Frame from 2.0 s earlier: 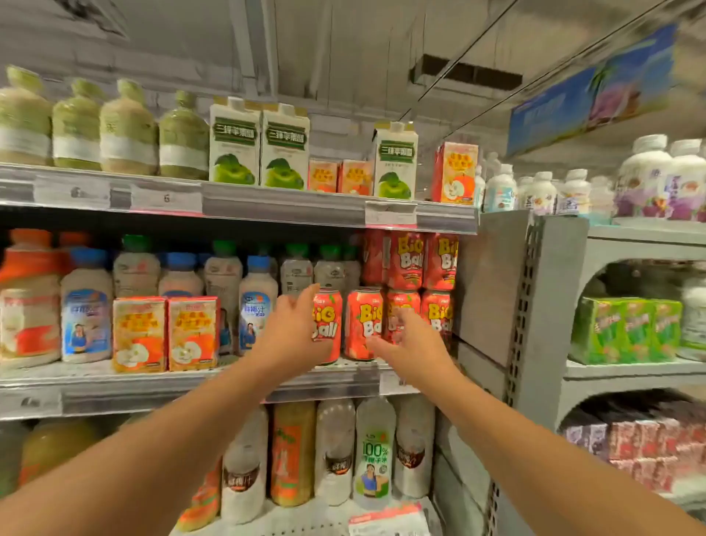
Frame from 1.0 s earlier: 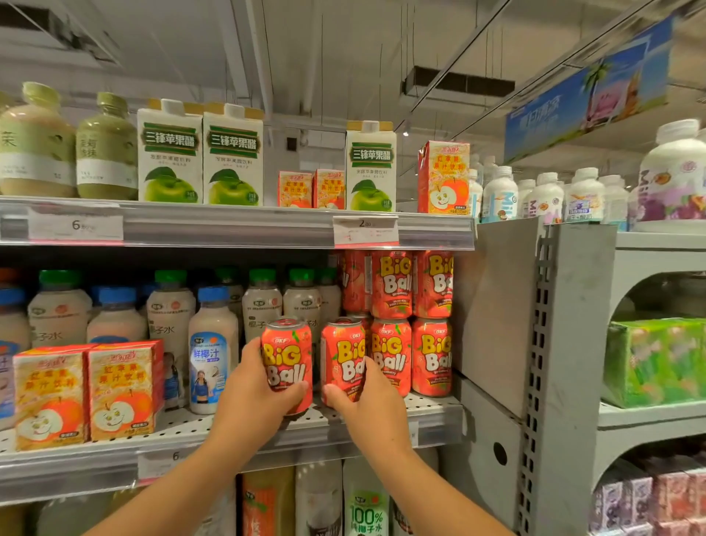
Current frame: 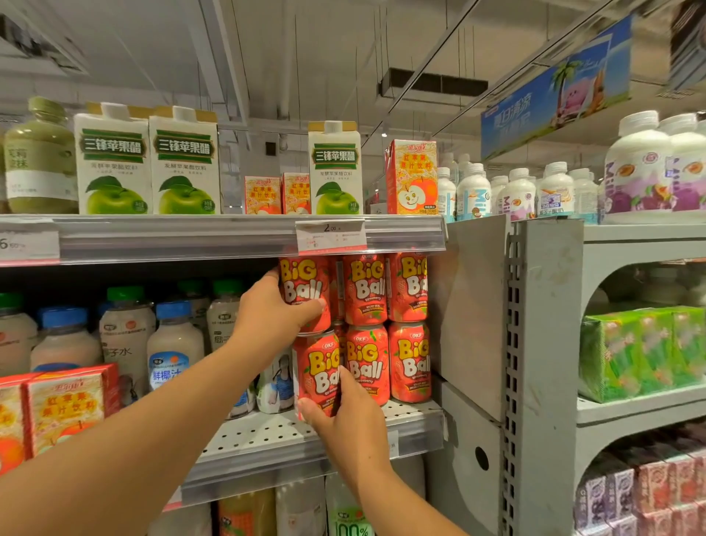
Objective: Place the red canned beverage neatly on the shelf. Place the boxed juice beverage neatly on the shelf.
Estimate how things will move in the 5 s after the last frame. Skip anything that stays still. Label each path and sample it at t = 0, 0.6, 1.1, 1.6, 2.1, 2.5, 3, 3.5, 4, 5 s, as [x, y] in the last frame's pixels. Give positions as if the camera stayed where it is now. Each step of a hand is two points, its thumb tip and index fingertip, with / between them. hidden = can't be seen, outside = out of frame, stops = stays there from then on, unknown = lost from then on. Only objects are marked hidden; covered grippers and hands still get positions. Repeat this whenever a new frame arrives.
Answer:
white and green apple drink carton: [335, 169] [335, 169] [335, 169] [335, 169] [335, 169] [335, 169] [335, 169] [335, 169] [332, 162] [255, 169]
left hand: [324, 299]/[300, 277] [329, 305]/[310, 284] [330, 310]/[307, 288] [328, 311]/[298, 280] [331, 296]/[305, 273] [329, 298]/[298, 274] [290, 288]/[292, 271] [284, 253]/[267, 200] [288, 246]/[273, 193] [204, 232]/[195, 204]
right hand: [300, 394]/[342, 357] [299, 393]/[339, 359] [297, 393]/[337, 360] [295, 393]/[339, 360] [297, 393]/[335, 363] [297, 394]/[342, 359] [297, 394]/[331, 366] [339, 316]/[343, 289] [295, 185]/[348, 150] [224, 193]/[270, 172]

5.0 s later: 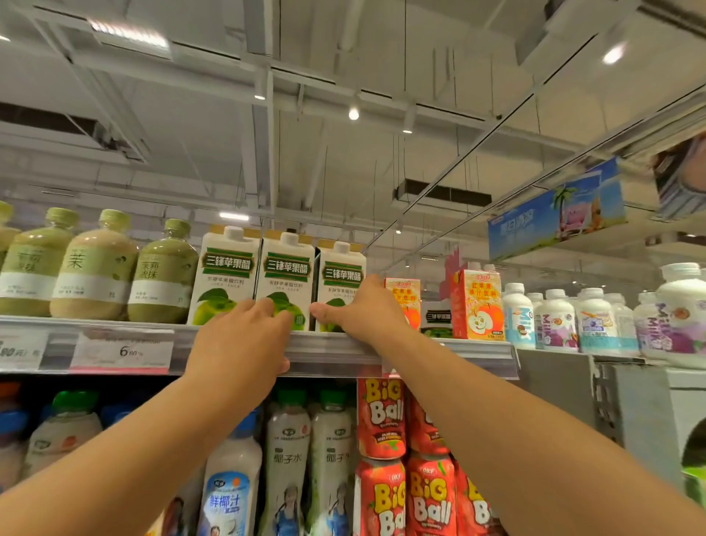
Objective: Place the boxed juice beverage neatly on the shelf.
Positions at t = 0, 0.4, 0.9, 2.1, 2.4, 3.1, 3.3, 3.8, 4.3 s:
red and orange apple juice box: outside outside outside [270, 511] [431, 293] [436, 303] stops
left hand: [296, 347]/[291, 320] [294, 350]/[288, 322] [168, 374]/[178, 331] [233, 374]/[219, 324] [323, 365]/[311, 329] [303, 359]/[317, 325] [303, 361]/[314, 325] [182, 351]/[209, 308] [69, 394]/[113, 325]
right hand: [311, 307]/[351, 289] [314, 303]/[349, 289] [311, 359]/[335, 318] [298, 492]/[265, 435] [432, 278]/[423, 242] [425, 287]/[422, 275] [424, 288]/[423, 276] [274, 458]/[247, 404] outside/[85, 491]

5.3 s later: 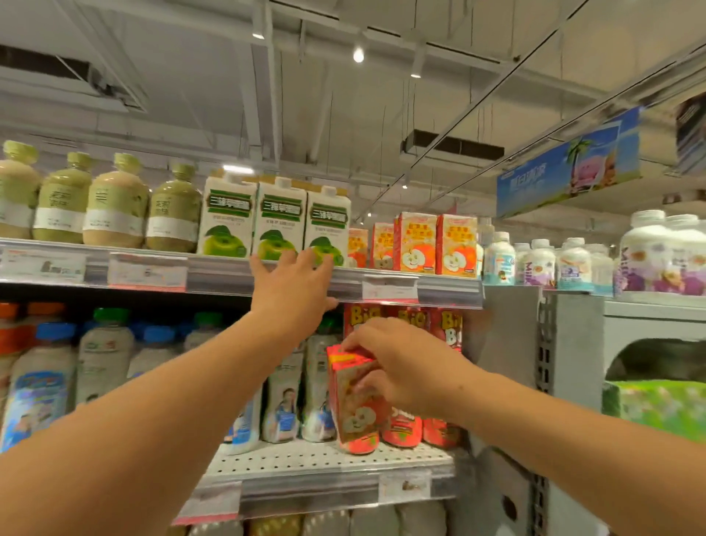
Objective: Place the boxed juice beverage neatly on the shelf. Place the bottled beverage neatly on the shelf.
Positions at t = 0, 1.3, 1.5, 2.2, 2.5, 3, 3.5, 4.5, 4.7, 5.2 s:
red and orange apple juice box: [359, 393] [377, 240] stops
green-capped coconut water bottle: [105, 359] [105, 359] [105, 359] [105, 359] [105, 359] [105, 359] [105, 359] [105, 359] [105, 359] [96, 394]
blue-capped coconut milk bottle: [243, 420] [243, 420] [243, 420] [243, 420] [243, 420] [243, 420] [243, 420] [243, 420] [243, 420] [254, 391]
left hand: [331, 295]/[326, 255] [318, 298]/[321, 265] [318, 297]/[321, 264] [320, 296]/[323, 265] [317, 294]/[320, 264] [321, 295]/[322, 264] [135, 493]/[176, 430] [71, 454]/[89, 427] [98, 367]/[110, 326] [130, 339]/[128, 299]
right hand: [351, 377]/[335, 341] [371, 218]/[370, 203] [409, 210]/[420, 205] [415, 223]/[424, 214] [413, 224]/[423, 208] [377, 291]/[376, 257] [278, 485]/[287, 427] [165, 495]/[175, 469] [223, 374]/[223, 361] [228, 346]/[249, 327]

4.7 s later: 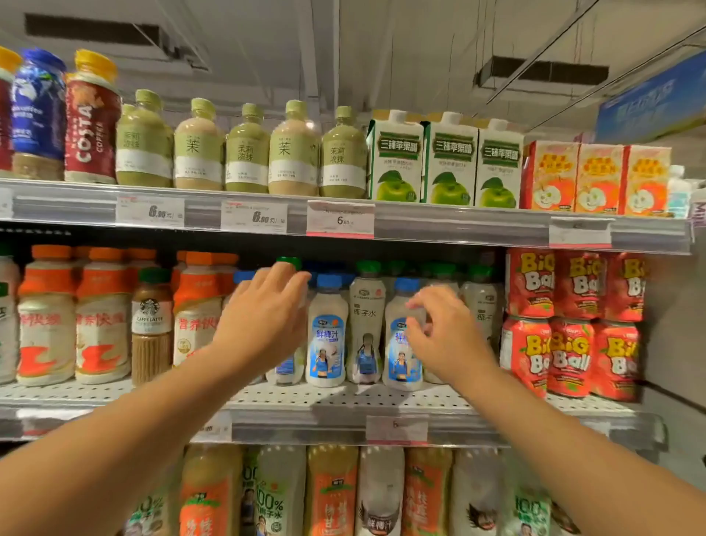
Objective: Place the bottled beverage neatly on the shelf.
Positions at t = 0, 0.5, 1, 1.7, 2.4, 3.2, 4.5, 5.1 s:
green-capped coconut water bottle: [288, 326] [287, 332] [274, 337] [162, 348] [212, 363] [410, 341] [402, 322] [400, 324]
blue-capped coconut milk bottle: [404, 335] [407, 335] [355, 342] [287, 334] [286, 327] stops
left hand: [303, 307]/[305, 271] [310, 284]/[300, 248] [272, 276]/[266, 263] [168, 275]/[153, 264] [234, 283]/[218, 273] [382, 247]/[372, 207] [308, 279]/[322, 207] [203, 244]/[213, 172]
right hand: [409, 317]/[404, 306] [393, 292]/[405, 275] [347, 286]/[353, 272] [278, 282]/[290, 270] [217, 350]/[243, 308] [388, 365]/[439, 304] [394, 359]/[415, 355] [310, 233]/[307, 209]

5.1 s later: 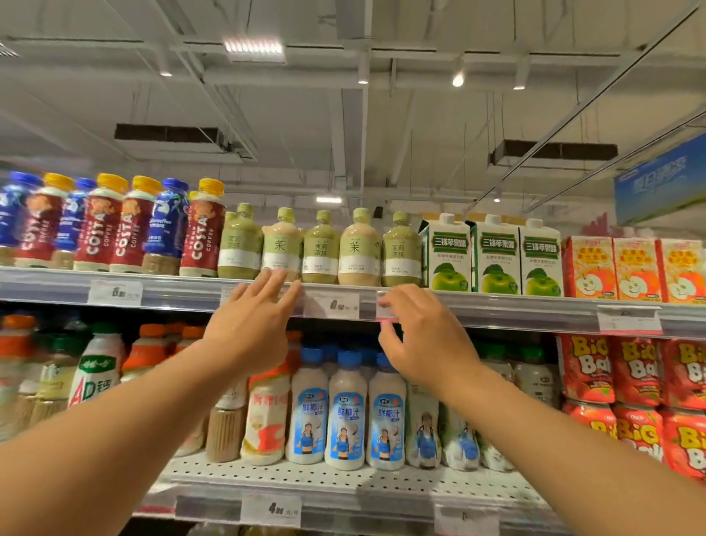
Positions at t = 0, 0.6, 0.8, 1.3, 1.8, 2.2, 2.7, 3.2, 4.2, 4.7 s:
green matcha tea bottle: [240, 242] [240, 242] [240, 242] [238, 249] [237, 246] [228, 231] [133, 234] [85, 272] [231, 269] [358, 242]
beige jasmine milk tea bottle: [360, 248] [360, 248] [360, 248] [371, 253] [369, 251] [371, 246] [255, 225] [254, 249] [236, 241] [236, 241]
left hand: [289, 329]/[302, 270] [255, 266]/[262, 232] [253, 221]/[249, 184] [256, 220]/[249, 207] [267, 233]/[252, 201] [260, 225]/[247, 175] [170, 217]/[155, 171] [127, 254]/[118, 207] [267, 249]/[247, 209] [261, 306]/[267, 275]
right hand: [385, 322]/[381, 301] [341, 288]/[352, 287] [351, 245]/[356, 242] [345, 215]/[360, 207] [344, 219]/[357, 209] [353, 202]/[367, 201] [239, 178]/[252, 187] [239, 214]/[250, 221] [194, 288]/[252, 245] [332, 252]/[381, 221]

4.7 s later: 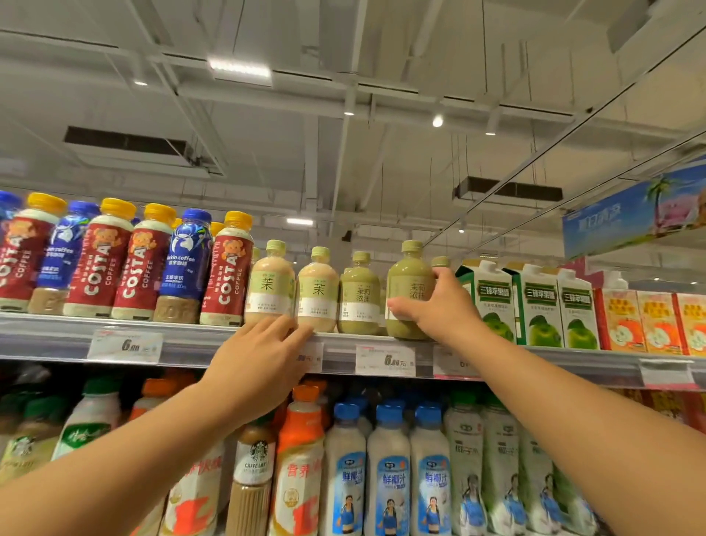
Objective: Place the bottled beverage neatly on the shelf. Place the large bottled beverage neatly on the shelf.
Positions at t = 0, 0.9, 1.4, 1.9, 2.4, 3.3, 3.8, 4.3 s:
left hand: [310, 362]/[312, 325] [313, 359]/[315, 318] [313, 359]/[313, 317] [261, 502]/[280, 441] outside outside outside outside
right hand: [386, 302]/[428, 267] [379, 320]/[406, 261] [386, 322]/[400, 267] [369, 493]/[354, 442] outside outside outside outside

